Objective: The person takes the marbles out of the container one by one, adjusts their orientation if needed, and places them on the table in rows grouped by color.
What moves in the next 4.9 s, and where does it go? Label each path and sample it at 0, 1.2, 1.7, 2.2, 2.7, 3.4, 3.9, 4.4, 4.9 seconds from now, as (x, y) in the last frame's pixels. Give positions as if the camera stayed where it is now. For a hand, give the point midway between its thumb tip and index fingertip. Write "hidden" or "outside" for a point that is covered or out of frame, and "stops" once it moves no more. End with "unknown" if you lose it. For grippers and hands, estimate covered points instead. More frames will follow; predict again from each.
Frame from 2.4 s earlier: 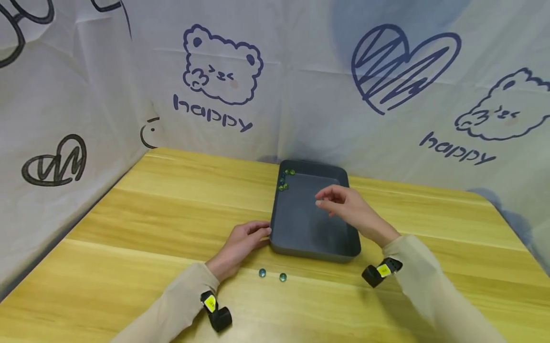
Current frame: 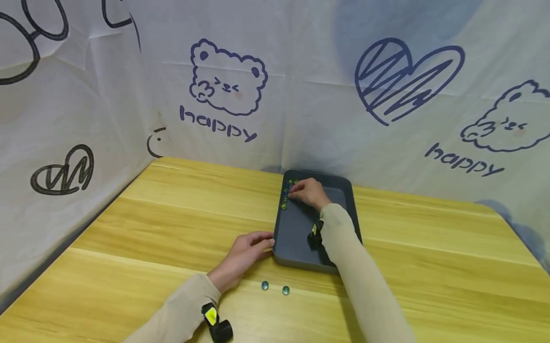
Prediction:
blue glass marble: (287, 196) (285, 197) (285, 196) (286, 195) (292, 184) (301, 181) (310, 184) (318, 191) (323, 196)
right hand: (288, 193) (284, 194) (284, 194) (286, 193) (290, 183) (297, 180) (305, 185) (313, 191) (317, 196)

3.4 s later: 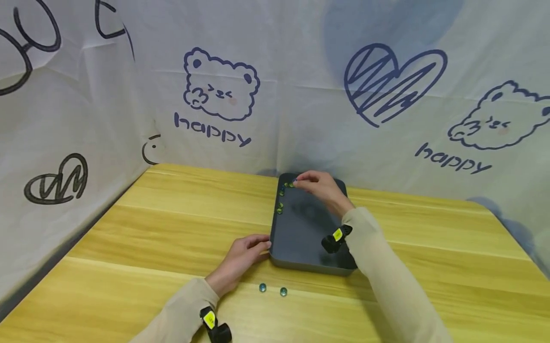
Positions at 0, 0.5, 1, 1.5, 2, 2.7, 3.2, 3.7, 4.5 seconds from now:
blue glass marble: (295, 183) (304, 186) (312, 192) (316, 197) (314, 207) (319, 223) (314, 228) (307, 240) (306, 260)
right hand: (292, 182) (300, 186) (308, 193) (311, 198) (309, 207) (314, 222) (310, 229) (304, 239) (303, 256)

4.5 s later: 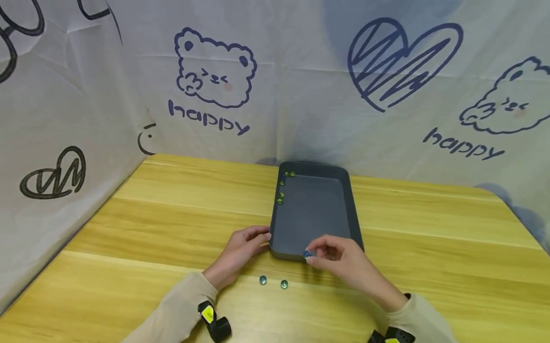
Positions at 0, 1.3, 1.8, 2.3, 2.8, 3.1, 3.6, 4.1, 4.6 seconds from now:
blue glass marble: (307, 254) (307, 285) stops
right hand: (303, 250) (304, 281) (303, 281) (302, 282) (301, 283) (302, 283) (301, 284) (301, 283) (307, 282)

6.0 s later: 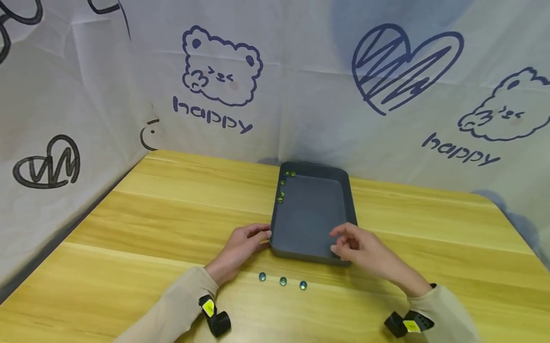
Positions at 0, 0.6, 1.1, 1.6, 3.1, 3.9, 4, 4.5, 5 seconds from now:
blue glass marble: (284, 178) (284, 178) (284, 178) (284, 178) (284, 180) (285, 177) (287, 175) (288, 158) (297, 170)
right hand: (326, 239) (332, 199) (310, 174) (290, 174) (282, 179) (283, 176) (284, 174) (286, 161) (295, 171)

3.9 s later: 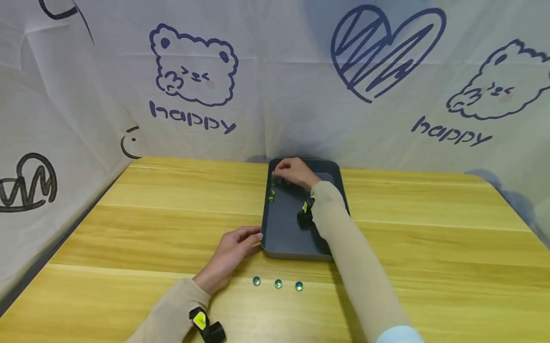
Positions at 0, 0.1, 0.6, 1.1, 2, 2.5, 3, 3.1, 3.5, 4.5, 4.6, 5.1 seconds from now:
blue glass marble: (274, 175) (275, 172) (274, 155) (283, 168) (301, 204) (317, 235) (323, 250) (323, 256) (323, 269) (321, 280) (321, 282) (316, 283)
right hand: (272, 173) (273, 172) (273, 159) (282, 169) (297, 205) (313, 231) (320, 247) (320, 252) (320, 265) (318, 275) (318, 278) (312, 279)

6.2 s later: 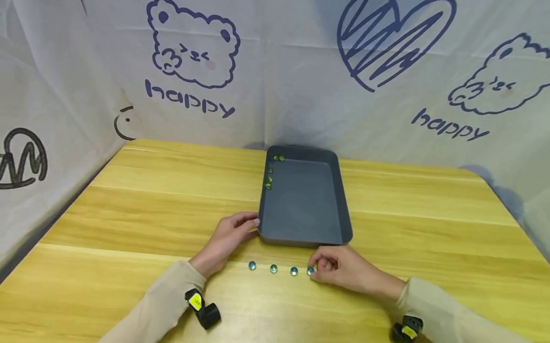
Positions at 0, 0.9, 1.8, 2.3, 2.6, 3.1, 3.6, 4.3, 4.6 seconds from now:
right hand: (306, 269) (306, 270) (306, 270) (306, 269) (306, 269) (306, 268) (306, 265) (317, 261) (324, 252)

